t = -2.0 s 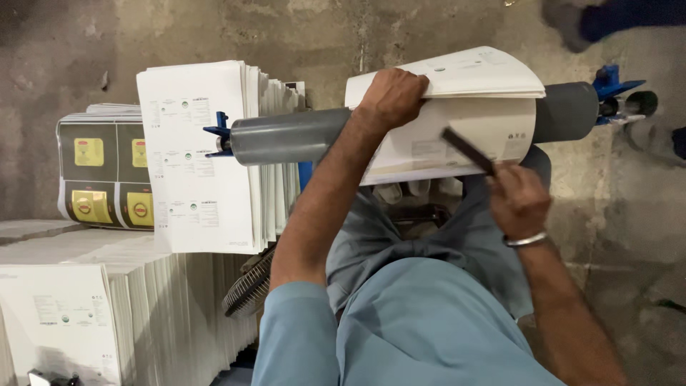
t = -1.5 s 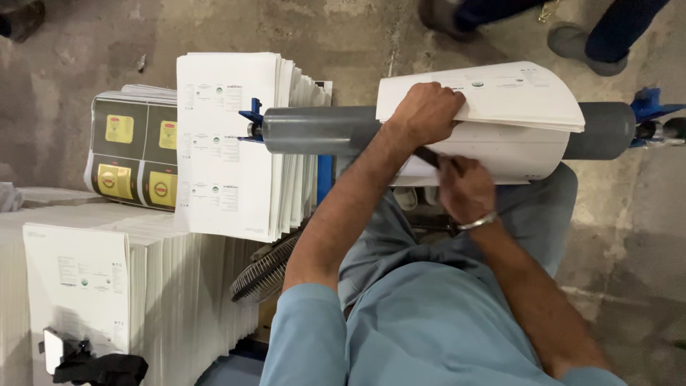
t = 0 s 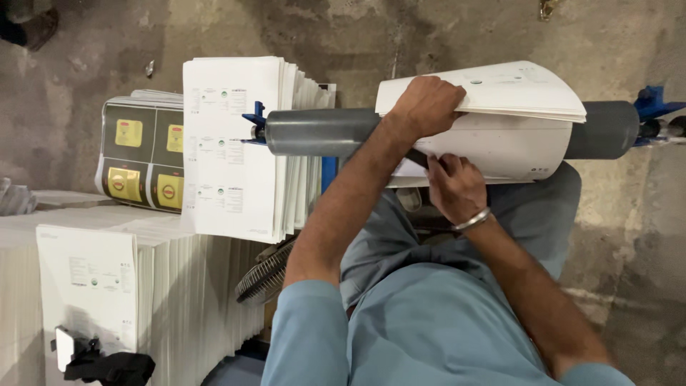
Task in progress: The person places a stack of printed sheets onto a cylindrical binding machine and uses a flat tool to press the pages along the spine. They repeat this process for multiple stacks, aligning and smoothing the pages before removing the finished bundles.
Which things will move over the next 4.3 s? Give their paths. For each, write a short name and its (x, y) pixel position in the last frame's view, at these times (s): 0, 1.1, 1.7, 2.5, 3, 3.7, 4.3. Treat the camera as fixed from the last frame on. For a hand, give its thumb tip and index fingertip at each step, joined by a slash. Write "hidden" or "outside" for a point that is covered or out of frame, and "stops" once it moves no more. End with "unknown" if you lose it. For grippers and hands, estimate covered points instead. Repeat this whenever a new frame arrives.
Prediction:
flat dark blade tool: (421, 159) (525, 159) (416, 166) (547, 151) (454, 161) (550, 152) (508, 163)
left hand: (452, 109)/(451, 104) (450, 101)/(447, 99) (452, 114)/(449, 109) (447, 111)/(448, 101) (448, 108)/(449, 103) (459, 138)/(449, 111) (447, 97)/(451, 96)
right hand: (434, 173)/(433, 158) (538, 184)/(549, 174) (433, 178)/(431, 161) (555, 177)/(567, 166) (475, 179)/(476, 164) (554, 167)/(565, 159) (522, 187)/(532, 175)

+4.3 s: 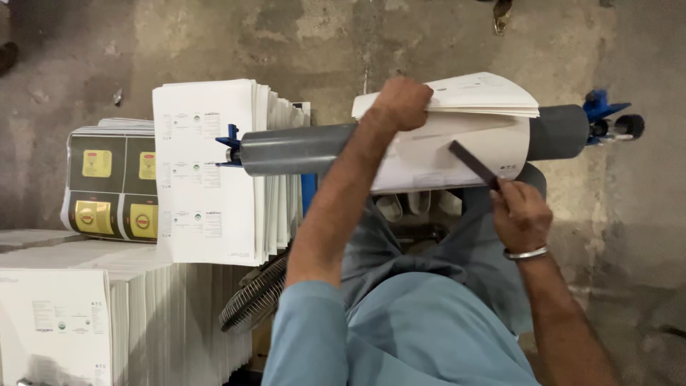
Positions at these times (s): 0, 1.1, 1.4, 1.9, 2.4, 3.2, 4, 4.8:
flat dark blade tool: (479, 168) (489, 155) (536, 147) (454, 168) (419, 159) (517, 147) (400, 176) (533, 149)
bundle of white printed sheets: (450, 95) (451, 108) (454, 103) (454, 100) (451, 104) (453, 103) (456, 112) (454, 105)
left hand: (418, 109)/(421, 107) (422, 132)/(421, 119) (422, 130)/(422, 111) (418, 118)/(421, 117) (417, 120)/(420, 119) (424, 112)/(426, 113) (419, 126)/(422, 125) (423, 130)/(425, 113)
right hand: (495, 190)/(502, 178) (504, 170)/(507, 159) (538, 161)/(550, 150) (477, 187)/(479, 173) (434, 172)/(432, 160) (533, 181)/(539, 171) (415, 188)/(412, 173) (542, 175)/(552, 167)

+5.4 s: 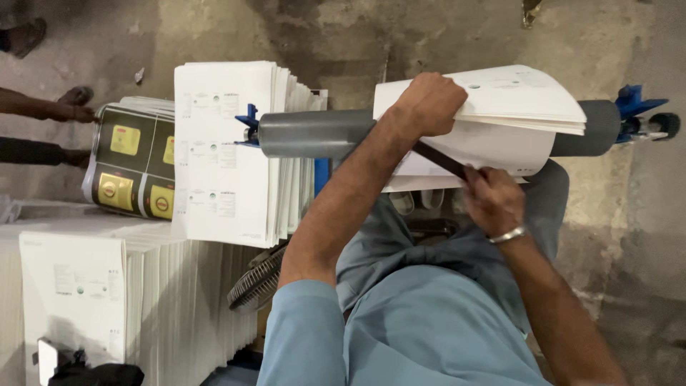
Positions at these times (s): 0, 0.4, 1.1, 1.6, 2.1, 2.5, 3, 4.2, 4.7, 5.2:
flat dark blade tool: (445, 162) (425, 159) (532, 151) (602, 175) hidden hidden hidden hidden hidden hidden
bundle of white printed sheets: (482, 96) (476, 101) (477, 103) (484, 96) (478, 137) (485, 150) (507, 184) (474, 199) (461, 230) (457, 172)
left hand: (440, 112)/(444, 110) (439, 123)/(444, 119) (445, 127)/(447, 116) (446, 108)/(449, 104) (462, 198)/(463, 175) (377, 192)/(368, 173) (416, 126)/(427, 127) (356, 145)/(357, 150) (345, 217)/(332, 183) (381, 194)/(361, 179)
right hand: (466, 182)/(468, 167) (435, 170)/(435, 157) (542, 175)/(551, 169) (571, 197)/(555, 199) (516, 177)/(497, 170) (520, 233)/(522, 222) (544, 283)/(549, 260) unknown

